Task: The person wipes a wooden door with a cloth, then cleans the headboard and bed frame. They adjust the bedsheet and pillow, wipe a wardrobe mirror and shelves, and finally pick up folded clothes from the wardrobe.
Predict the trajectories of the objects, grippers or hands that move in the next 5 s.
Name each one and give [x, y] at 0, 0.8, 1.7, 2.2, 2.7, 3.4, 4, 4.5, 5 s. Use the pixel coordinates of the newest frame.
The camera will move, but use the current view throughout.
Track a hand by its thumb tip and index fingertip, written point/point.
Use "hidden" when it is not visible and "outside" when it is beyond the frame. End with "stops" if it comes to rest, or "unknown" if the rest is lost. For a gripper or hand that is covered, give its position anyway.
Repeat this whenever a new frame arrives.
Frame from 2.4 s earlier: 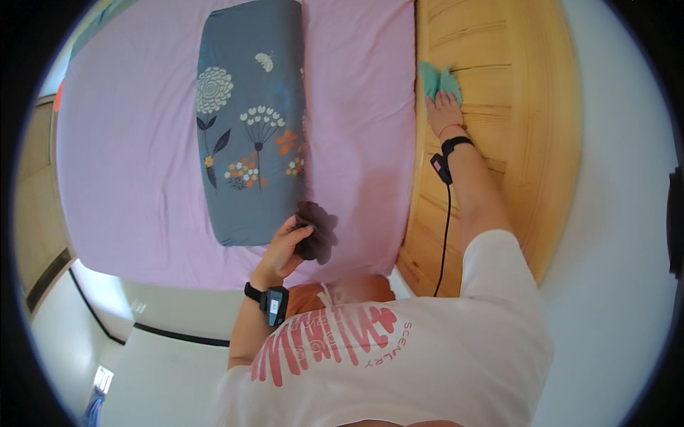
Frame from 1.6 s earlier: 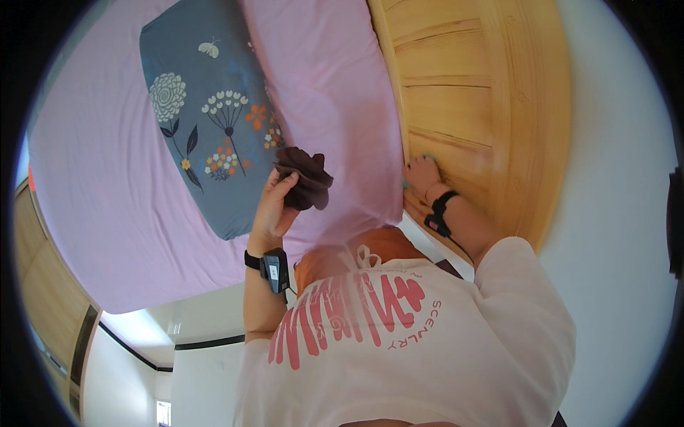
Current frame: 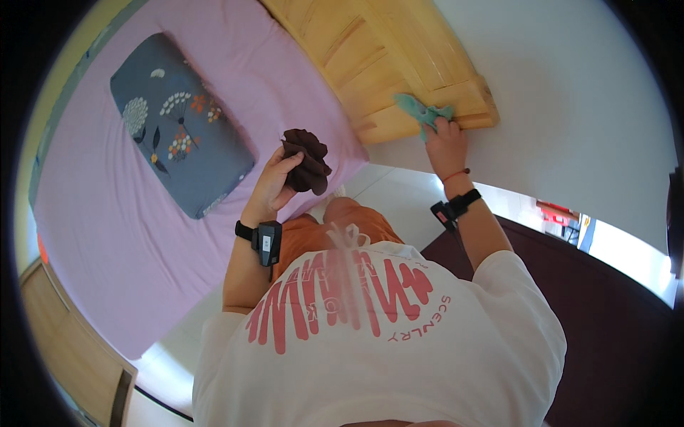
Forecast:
green cleaning cloth: [423, 112] [344, 121] [378, 125] [349, 121] [356, 142] [326, 152] [275, 150] [274, 142] [298, 137]
dark brown cloth: [307, 161] [290, 203] [276, 179] [271, 199] [287, 201] [286, 139] [267, 108] [262, 94] [299, 101]
left hand: [300, 152]/[308, 144] [282, 198]/[283, 183] [266, 173]/[269, 156] [261, 195]/[260, 180] [288, 199]/[288, 190] [281, 128]/[282, 113] [285, 158]/[274, 134] [253, 134]/[251, 128] [297, 113]/[311, 92]
right hand: [432, 130]/[430, 125] [342, 136]/[342, 133] [388, 121]/[384, 110] [351, 117]/[348, 109] [360, 137]/[357, 131] [325, 128]/[314, 124] [270, 126]/[267, 123] [273, 119]/[262, 114] [293, 139]/[286, 114]

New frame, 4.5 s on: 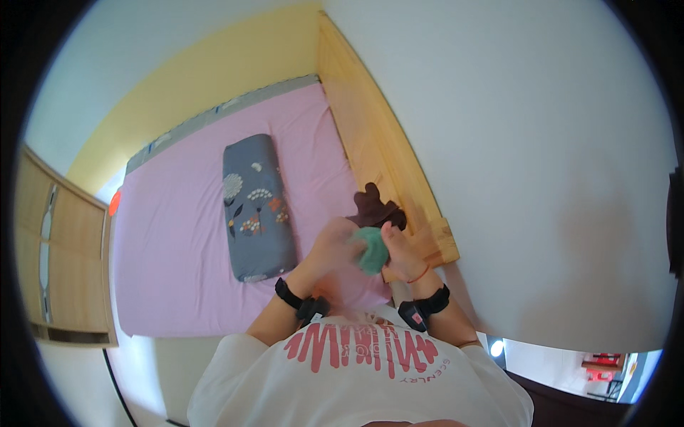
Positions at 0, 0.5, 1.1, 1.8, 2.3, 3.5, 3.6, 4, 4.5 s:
green cleaning cloth: [371, 249] [389, 251] [430, 276] [409, 300] [432, 288] [442, 304] [445, 298] [452, 279] [435, 245]
dark brown cloth: [375, 210] [398, 223] [405, 142] [396, 104] [369, 62] [398, 156] [406, 168] [403, 199] [383, 182]
left hand: [358, 238]/[357, 234] [395, 229]/[406, 220] [404, 163]/[405, 147] [391, 114]/[396, 105] [368, 69]/[368, 64] [403, 167]/[398, 160] [412, 180]/[408, 171] [404, 197]/[407, 203] [380, 176]/[378, 175]
right hand: [379, 228]/[369, 225] [385, 251]/[385, 232] [438, 252]/[451, 258] [420, 279]/[428, 287] [441, 264]/[452, 272] [449, 279]/[461, 282] [452, 275]/[463, 277] [452, 253]/[464, 248] [439, 222]/[452, 199]

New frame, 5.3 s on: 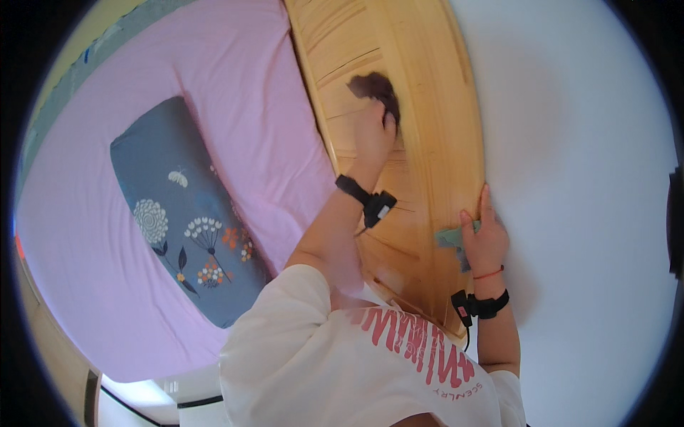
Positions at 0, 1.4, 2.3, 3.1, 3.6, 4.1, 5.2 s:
green cleaning cloth: [454, 240] [455, 245] [452, 220] [431, 247] [462, 250] [428, 218] [438, 54]
dark brown cloth: [377, 94] [380, 122] [387, 158] [462, 211] [476, 210] [463, 207] [483, 248]
left hand: [390, 115]/[387, 110] [378, 153]/[383, 136] [387, 161]/[383, 148] [474, 195]/[480, 205] [441, 194]/[447, 183] [429, 215]/[432, 199] [444, 72]/[429, 59]
right hand: [465, 213]/[488, 184] [465, 216]/[486, 190] [457, 203]/[464, 185] [447, 219]/[437, 203] [491, 227]/[483, 208] [470, 226]/[472, 204] [492, 247]/[502, 231]

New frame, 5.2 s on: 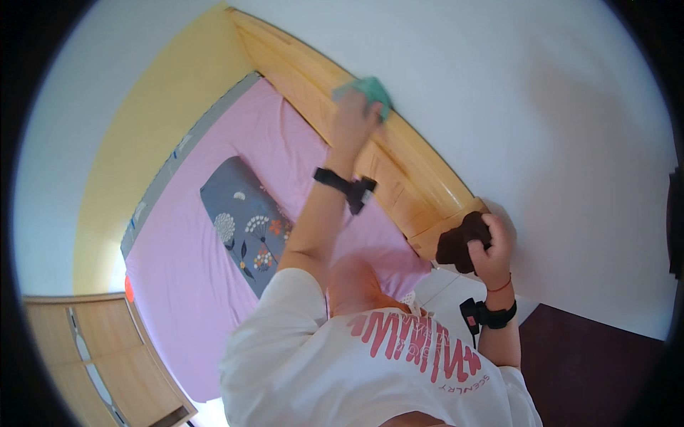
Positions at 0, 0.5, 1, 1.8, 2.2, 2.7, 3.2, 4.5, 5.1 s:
green cleaning cloth: [369, 95] [371, 164] [327, 106] [366, 174] [348, 141] [394, 214] [375, 163] [405, 217] [389, 229]
dark brown cloth: [463, 242] [444, 240] [459, 243] [457, 253] [462, 265] [462, 256] [436, 253] [438, 249] [474, 147]
left hand: [380, 107]/[367, 102] [366, 169]/[367, 159] [330, 108]/[328, 107] [370, 180]/[365, 171] [361, 140]/[352, 139] [398, 213]/[399, 208] [394, 174]/[391, 169] [411, 220]/[413, 213] [388, 227]/[391, 221]
right hand: [474, 238]/[478, 219] [455, 224]/[462, 205] [476, 237]/[481, 216] [466, 232]/[485, 202] [482, 244]/[492, 219] [480, 229]/[487, 207] [437, 248]/[440, 228] [444, 259]/[444, 237] [481, 171]/[475, 153]

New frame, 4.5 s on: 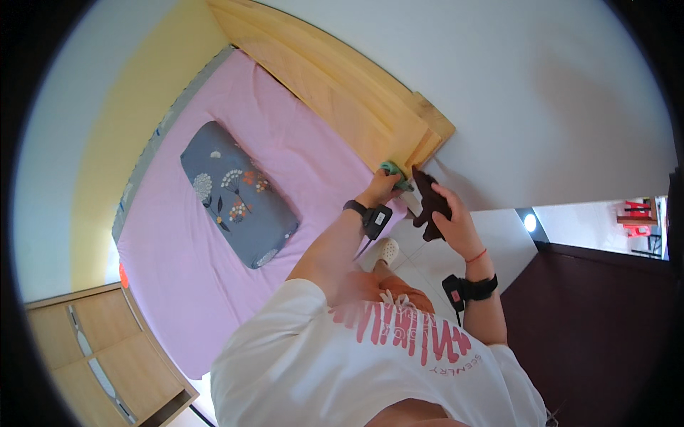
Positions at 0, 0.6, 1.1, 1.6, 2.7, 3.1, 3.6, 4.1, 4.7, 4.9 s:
green cleaning cloth: [394, 174] [373, 187] [347, 240] [338, 262] [353, 299] [339, 284] [334, 261] [276, 248] [318, 245] [319, 246]
dark brown cloth: [430, 204] [458, 87] [434, 146] [406, 211] [426, 214] [435, 206] [397, 245] [307, 252] [336, 220] [343, 228]
gray floral pillow: [237, 192] [237, 192] [237, 192] [237, 192] [237, 192] [237, 192] [258, 200] [222, 171] [280, 141] [270, 137]
left hand: [401, 176]/[403, 169] [371, 184]/[375, 178] [336, 237]/[338, 226] [317, 252]/[335, 246] [346, 298]/[346, 282] [321, 276]/[331, 275] [316, 256]/[325, 256] [269, 235]/[275, 239] [317, 224]/[316, 237] [319, 228]/[324, 236]
right hand: [438, 215]/[435, 190] [469, 113]/[459, 94] [436, 154]/[435, 145] [408, 204]/[406, 197] [431, 207]/[426, 205] [448, 203]/[443, 200] [417, 209]/[395, 217] [296, 225]/[304, 220] [334, 188]/[347, 177] [338, 196]/[350, 185]

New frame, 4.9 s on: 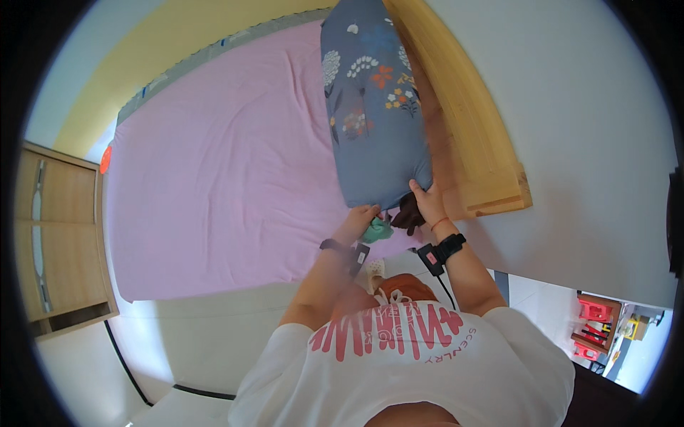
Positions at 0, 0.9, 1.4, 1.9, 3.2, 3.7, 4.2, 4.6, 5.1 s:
green cleaning cloth: [376, 228] [356, 249] [342, 235] [279, 204] [302, 210] [289, 202] [288, 210] [269, 215] [296, 217]
dark brown cloth: [408, 215] [472, 225] [461, 229] [355, 256] [359, 228] [363, 230] [362, 214] [351, 209] [369, 236]
gray floral pillow: [374, 101] [465, 140] [502, 119] stops
pink bedsheet: [251, 165] [251, 165] [297, 126] [312, 114] [383, 111] [389, 134] [371, 110] [360, 94] [381, 115]
left hand: [381, 210]/[382, 218] [355, 230]/[353, 227] [325, 214]/[335, 223] [273, 182]/[274, 193] [305, 187]/[306, 195] [297, 182]/[296, 189] [280, 192]/[280, 205] [265, 203]/[264, 206] [291, 196]/[284, 202]
right hand: [412, 181]/[420, 170] [497, 216]/[494, 227] [468, 205]/[458, 215] [370, 228]/[365, 239] [368, 205]/[363, 215] [372, 211]/[368, 221] [372, 193]/[366, 203] [359, 195]/[359, 203] [373, 215]/[378, 220]

